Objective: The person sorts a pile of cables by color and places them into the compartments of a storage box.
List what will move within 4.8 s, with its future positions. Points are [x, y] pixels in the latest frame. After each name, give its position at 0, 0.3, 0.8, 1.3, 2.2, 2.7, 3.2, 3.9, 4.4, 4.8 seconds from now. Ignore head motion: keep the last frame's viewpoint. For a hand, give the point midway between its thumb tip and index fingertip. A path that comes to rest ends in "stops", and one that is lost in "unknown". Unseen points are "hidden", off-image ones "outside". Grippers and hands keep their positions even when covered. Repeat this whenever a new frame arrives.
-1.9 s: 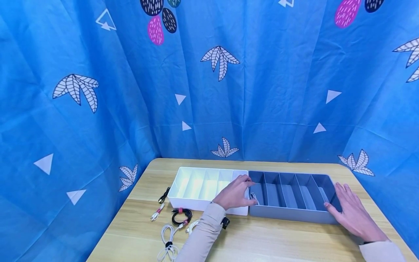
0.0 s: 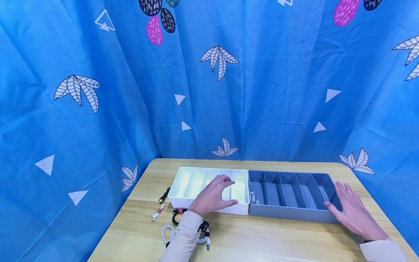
left hand: [234, 193] [220, 193] [204, 196] [195, 199] [177, 204] [167, 208] [164, 215] [164, 222] [164, 227] [165, 230]

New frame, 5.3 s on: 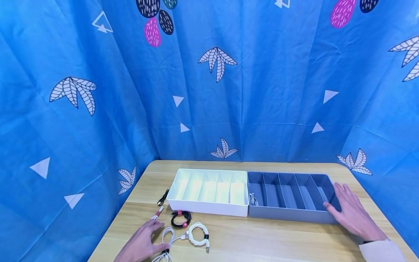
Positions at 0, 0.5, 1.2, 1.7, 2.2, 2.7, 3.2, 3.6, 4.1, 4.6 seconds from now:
white USB cable with black tie: [166, 250] [165, 248] [162, 245] [161, 245] [162, 246] [162, 244] stops

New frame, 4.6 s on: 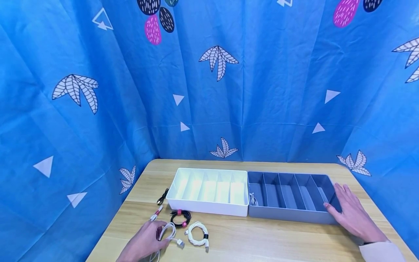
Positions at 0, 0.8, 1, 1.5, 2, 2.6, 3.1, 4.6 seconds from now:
white USB cable with black tie: [160, 240] [161, 237] [161, 235] [162, 233] [166, 229] [170, 226] [173, 223] [183, 215]
left hand: [165, 239] [166, 233] [166, 232] [168, 229] [171, 226] [174, 223] [177, 222] [188, 214]

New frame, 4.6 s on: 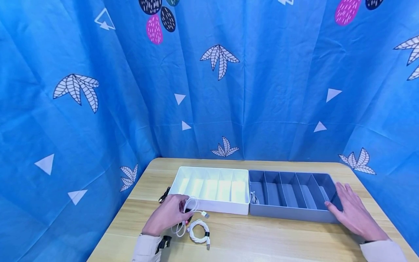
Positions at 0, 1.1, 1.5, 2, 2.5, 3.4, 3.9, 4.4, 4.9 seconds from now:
white USB cable with black tie: [185, 213] [194, 204] [197, 202] [199, 199] [202, 197] [211, 193] [215, 191] [220, 189] [226, 188]
left hand: [189, 212] [198, 202] [201, 201] [204, 198] [207, 195] [215, 191] [220, 190] [224, 189] [230, 188]

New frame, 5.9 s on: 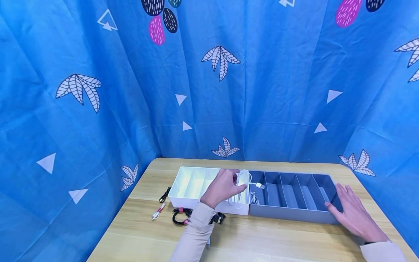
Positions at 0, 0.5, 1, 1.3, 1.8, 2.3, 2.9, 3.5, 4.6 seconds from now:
white USB cable with black tie: [238, 186] [242, 186] [245, 185] [247, 184] [250, 184] [256, 186] [259, 186] [261, 184] [267, 186]
left hand: [242, 186] [245, 185] [249, 184] [251, 183] [254, 183] [258, 184] [262, 185] [264, 182] [266, 183]

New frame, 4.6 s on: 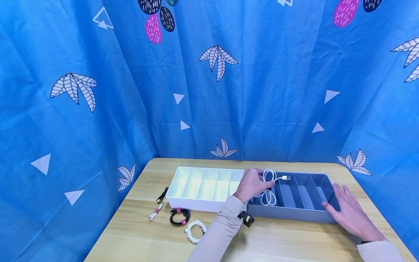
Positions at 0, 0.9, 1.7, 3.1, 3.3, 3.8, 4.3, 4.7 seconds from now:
white USB cable with black tie: [267, 187] [270, 187] [269, 187] [275, 196] stops
left hand: [267, 184] [269, 183] [268, 183] [263, 180] [263, 180] [260, 180] [255, 181] [247, 182]

